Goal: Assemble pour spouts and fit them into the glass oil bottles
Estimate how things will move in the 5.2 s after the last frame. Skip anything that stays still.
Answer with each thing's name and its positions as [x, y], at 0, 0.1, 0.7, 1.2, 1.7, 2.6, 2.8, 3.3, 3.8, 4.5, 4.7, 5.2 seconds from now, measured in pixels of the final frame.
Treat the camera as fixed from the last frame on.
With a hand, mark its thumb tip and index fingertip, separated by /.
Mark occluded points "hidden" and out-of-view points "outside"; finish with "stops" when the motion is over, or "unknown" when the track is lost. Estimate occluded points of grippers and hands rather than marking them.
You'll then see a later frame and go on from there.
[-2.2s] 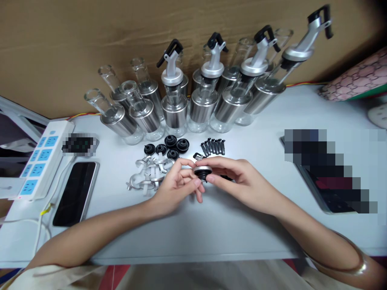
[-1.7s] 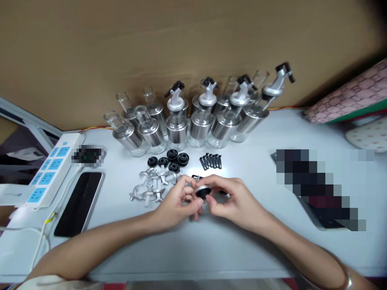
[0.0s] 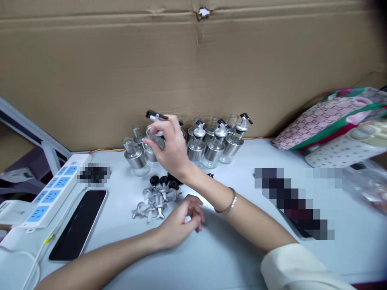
assembled silver pour spout with black lever: [158, 122] [173, 115] [221, 156] [214, 152] [199, 153] [197, 156] [197, 158] [197, 163] [201, 166] [206, 124] [157, 129] [153, 135]
glass oil bottle with steel sleeve: [152, 148] [153, 151] [204, 208] [198, 206] [199, 208] [195, 207] [195, 208] [196, 210] [198, 214] [181, 163] [156, 161] [156, 159]
left hand: [204, 218]/[201, 208] [205, 219]/[200, 206] [209, 241]/[205, 201] [205, 227]/[199, 198] [206, 227]/[200, 200] [204, 221]/[197, 194] [206, 222]/[198, 195] [207, 225]/[199, 194] [209, 232]/[200, 200] [215, 262]/[206, 202] [209, 235]/[207, 204] [207, 227]/[208, 212]
right hand: [150, 136]/[147, 134] [152, 136]/[155, 128] [199, 170]/[220, 160] [213, 158]/[211, 148] [211, 160]/[196, 149] [189, 178]/[197, 158] [190, 177]/[198, 160] [190, 174]/[199, 166] [192, 176]/[205, 171] [181, 155]/[182, 140] [153, 146]/[146, 142] [152, 145]/[146, 144]

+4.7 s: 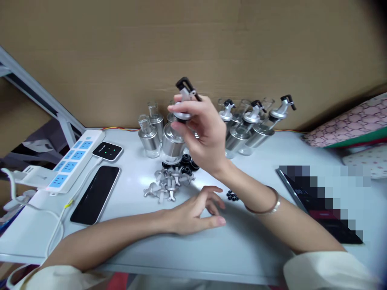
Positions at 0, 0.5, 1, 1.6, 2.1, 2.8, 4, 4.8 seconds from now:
assembled silver pour spout with black lever: [184, 101] [171, 113] [167, 116] stops
silver spout body: hidden hidden hidden [185, 179] [204, 173] [209, 185] [214, 188] [216, 187]
small black spout cap: hidden hidden hidden hidden hidden hidden [227, 187] [224, 175]
left hand: [226, 224]/[223, 193] [223, 216]/[223, 201] [222, 216]/[223, 198] [219, 216]/[219, 214] [220, 207]/[210, 198] [209, 188]/[208, 188] [215, 202]/[219, 192] [214, 201]/[220, 190]
right hand: [177, 122]/[170, 115] [169, 124]/[164, 122] [187, 142]/[179, 144] [186, 176]/[193, 180] [208, 176]/[209, 182] [217, 187]/[213, 189] [228, 185]/[226, 190] [228, 176]/[224, 177]

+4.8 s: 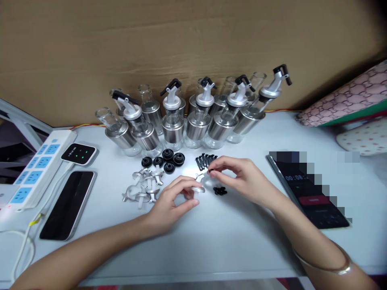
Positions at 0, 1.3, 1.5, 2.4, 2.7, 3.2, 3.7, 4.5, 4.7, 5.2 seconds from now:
silver spout body: [199, 184] [199, 184] [199, 185] [199, 184] [198, 185] [201, 175] [204, 169] [211, 159] [203, 165] [201, 166]
round black ribbed stopper: hidden hidden hidden hidden hidden hidden hidden [174, 166] [181, 168] [200, 189]
left hand: [197, 201]/[203, 188] [197, 202]/[195, 181] [197, 202]/[196, 181] [197, 201]/[196, 180] [196, 201]/[199, 180] [192, 188]/[193, 160] [173, 167]/[183, 162] [174, 163]/[173, 166] [178, 169]/[178, 171] [186, 186]/[188, 192]
right hand: [212, 172]/[208, 172] [207, 176]/[200, 172] [207, 174]/[207, 173] [206, 179]/[211, 181] [205, 180]/[210, 180] [208, 177]/[208, 172] [211, 172]/[212, 168] [217, 160]/[217, 161] [211, 164]/[213, 168] [207, 167]/[208, 169]

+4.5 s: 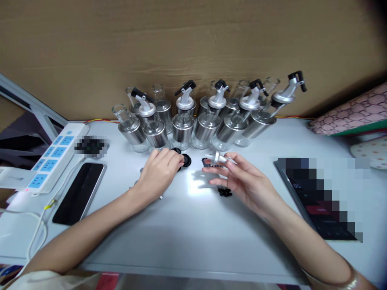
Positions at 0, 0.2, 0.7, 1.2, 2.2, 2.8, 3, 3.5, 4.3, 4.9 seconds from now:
silver spout body: [219, 160] [211, 164] [208, 165] [205, 162] [211, 163] [216, 165] [211, 169] [206, 176] [203, 181] [202, 183]
round black ribbed stopper: [181, 164] [188, 166] [206, 188] [203, 193] [199, 181] [194, 180] [193, 178] [194, 180] [194, 182] [193, 183]
left hand: [181, 161]/[180, 164] [185, 167]/[184, 170] [193, 184]/[194, 190] [202, 188]/[194, 194] [195, 182]/[194, 180] [196, 183]/[189, 179] [194, 179]/[189, 177] [197, 182]/[189, 179] [198, 186]/[186, 187] [196, 187]/[186, 188]
right hand: [226, 160]/[224, 162] [219, 165]/[220, 168] [214, 167]/[216, 169] [212, 164]/[214, 166] [220, 162]/[220, 165] [224, 166]/[226, 164] [222, 169]/[224, 169] [214, 174]/[210, 173] [210, 180]/[206, 179] [208, 183]/[204, 181]

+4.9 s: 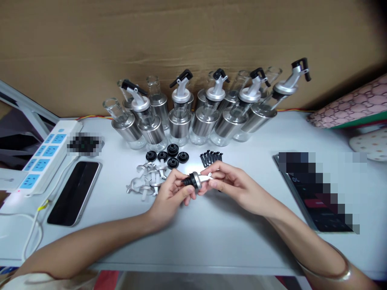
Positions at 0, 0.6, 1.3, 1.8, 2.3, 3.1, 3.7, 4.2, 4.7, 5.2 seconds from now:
round black ribbed stopper: [190, 180] [189, 180] [196, 182] [196, 185] [195, 186] [195, 193] [198, 188] stops
left hand: [195, 185]/[184, 186] [191, 184]/[188, 182] [194, 185]/[187, 185] [195, 187]/[188, 185] [196, 192]/[187, 183] [190, 202]/[179, 191] [197, 194]/[189, 180] [199, 194]/[192, 182] [196, 188]/[191, 182] [198, 189]/[204, 185]
right hand: [206, 180]/[203, 178] [207, 178]/[200, 176] [201, 188]/[195, 176] [200, 188]/[204, 184] [200, 193]/[193, 183] [205, 199]/[201, 195] [204, 191]/[205, 184] [201, 186]/[196, 183] [199, 192]/[197, 183] [226, 161]/[227, 164]

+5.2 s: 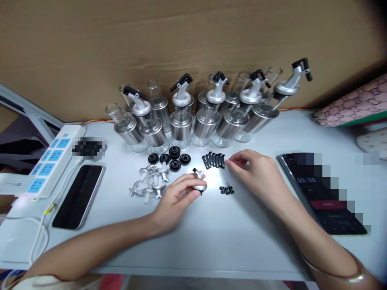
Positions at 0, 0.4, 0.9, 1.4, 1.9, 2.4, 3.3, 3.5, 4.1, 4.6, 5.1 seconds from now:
silver spout body: [200, 181] [200, 183] [201, 187] [201, 188] [200, 187] [199, 187] [195, 189] [195, 190] [195, 191] [195, 195] [197, 204]
small black spout cap: [195, 170] [195, 171] [198, 175] [199, 177] [197, 175] [197, 174] [199, 176] [199, 178] [200, 180] [202, 186] [205, 195]
round black ribbed stopper: [201, 192] [202, 194] [202, 199] [201, 200] [200, 199] [199, 199] [190, 196] [190, 197] [187, 197] [186, 200] [188, 209]
black spout lever: [223, 161] [231, 162] [228, 165] [209, 168] [208, 173] [207, 174] [207, 182] [207, 184] [206, 187] [208, 193] [208, 204]
left hand: [200, 192]/[207, 187] [200, 193]/[191, 171] [202, 198]/[193, 165] [200, 200]/[194, 166] [199, 198]/[193, 167] [200, 197]/[198, 171] [196, 191]/[202, 174] [196, 192]/[203, 176] [200, 198]/[200, 176] [202, 200]/[206, 180] [206, 210]/[210, 192]
right hand: [228, 163]/[230, 166] [235, 168]/[234, 169] [236, 170]/[234, 172] [217, 177]/[215, 182] [215, 179]/[214, 175] [213, 181]/[211, 174] [210, 184]/[197, 172] [210, 187]/[197, 178] [203, 199]/[204, 186] [207, 199]/[209, 190] [204, 213]/[215, 199]

